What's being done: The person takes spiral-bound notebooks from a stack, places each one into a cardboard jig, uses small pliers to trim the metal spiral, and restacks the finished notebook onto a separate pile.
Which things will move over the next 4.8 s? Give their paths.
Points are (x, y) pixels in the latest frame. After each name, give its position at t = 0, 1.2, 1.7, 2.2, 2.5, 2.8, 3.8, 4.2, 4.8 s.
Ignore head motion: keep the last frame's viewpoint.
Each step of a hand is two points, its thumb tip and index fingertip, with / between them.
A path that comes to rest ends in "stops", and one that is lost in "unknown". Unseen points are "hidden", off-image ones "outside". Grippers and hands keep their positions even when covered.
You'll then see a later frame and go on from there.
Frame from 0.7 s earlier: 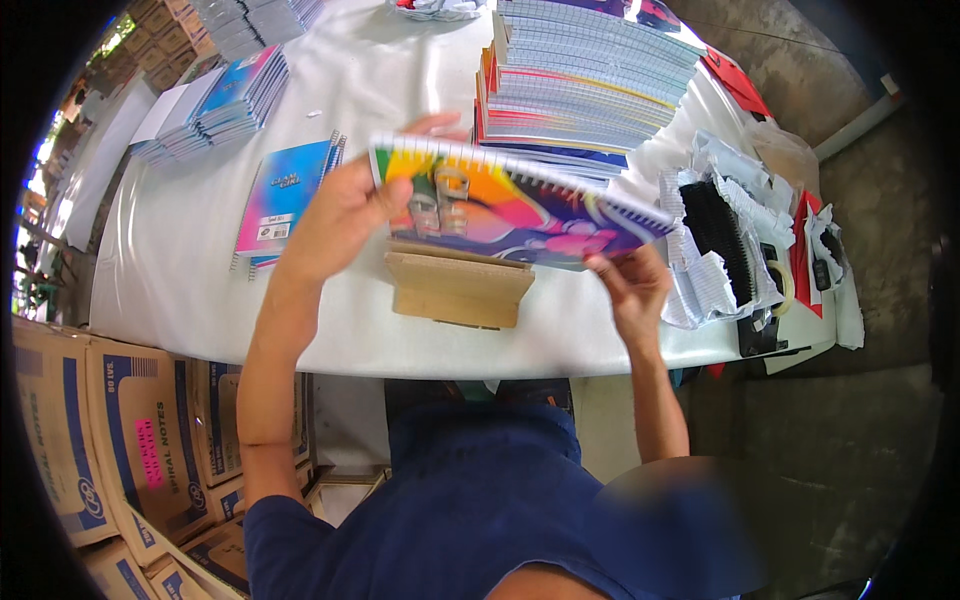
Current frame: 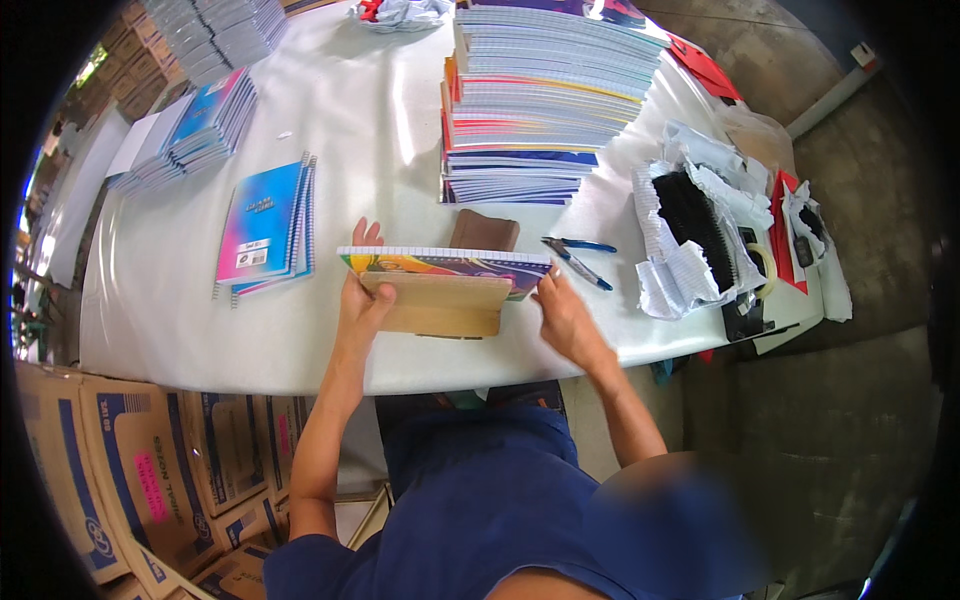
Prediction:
colorful notebook with purple and blue-pink covers: (447, 267) (472, 261) (445, 265) stops
metal spiral coil: hidden (664, 171) (649, 189) (632, 208) (613, 231) (586, 261) (584, 293) (575, 284) (545, 261)
brown rectangular pad: (485, 232) (485, 232) (485, 232) (485, 232) (485, 232) (485, 232) (488, 229) (539, 253) (517, 229)
left hand: (387, 289)/(360, 222) (430, 248)/(407, 170) (538, 272)/(543, 196) (531, 272)/(541, 220) (531, 270)/(538, 212) (530, 274)/(533, 219) (551, 306)/(563, 237) (525, 280)/(522, 180) (493, 275)/(488, 174)
right hand: (548, 288)/(536, 263) (664, 169)/(661, 157) (662, 172)/(665, 169) (624, 207)/(614, 192) (666, 172)/(654, 163) (570, 268)/(560, 245) (519, 244)/(517, 228) (580, 258)/(550, 246) (551, 240)/(529, 239)

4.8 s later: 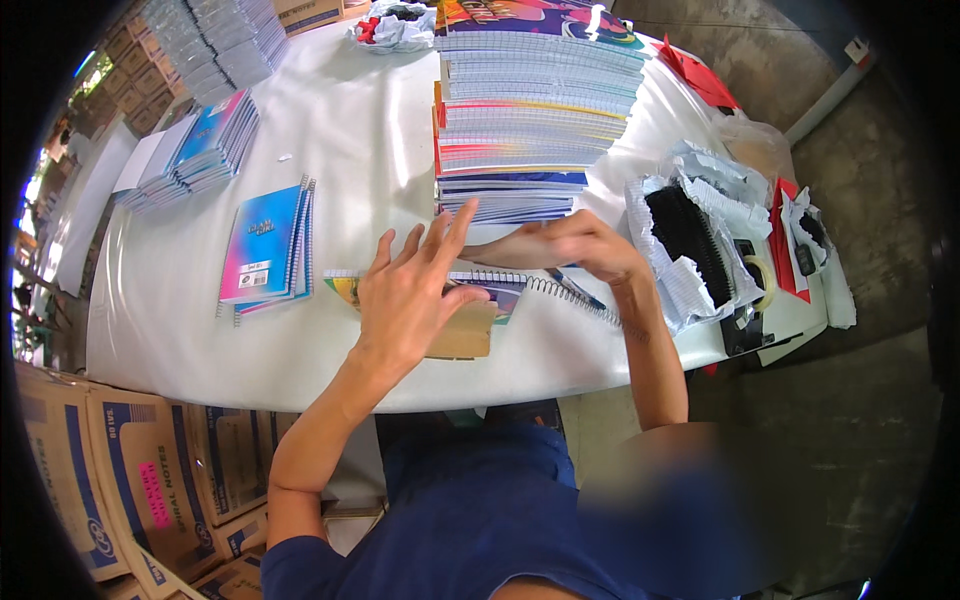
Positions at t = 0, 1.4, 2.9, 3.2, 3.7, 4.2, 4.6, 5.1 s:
colorful notebook with purple and blue-pink covers: (426, 291) (415, 289) (311, 233) (390, 284) (392, 263) (263, 208) (302, 203) (262, 248)
metal spiral coil: (533, 283) (452, 268) (324, 173) (450, 286) (458, 263) (267, 192) (274, 167) (302, 236)
small blue-handled pliers: (570, 283) (570, 283) (570, 283) (566, 276) (478, 348) (565, 261) (551, 264) hidden
brown rectangular pad: (504, 252) (434, 243) (490, 259) stops
left hand: (481, 298)/(471, 199) (409, 292)/(381, 195) (202, 191)/(239, 158) (439, 332)/(429, 269) (427, 322)/(436, 266) (250, 229)/(226, 182) (193, 231)/(219, 170) (245, 259)/(235, 234)
right hand: (536, 263)/(518, 261) (465, 223)/(452, 243) (538, 289)/(536, 240) (571, 293)/(572, 262) (491, 368)/(482, 337) (565, 263)/(569, 235) (374, 215)/(375, 174) (355, 165)/(313, 157)

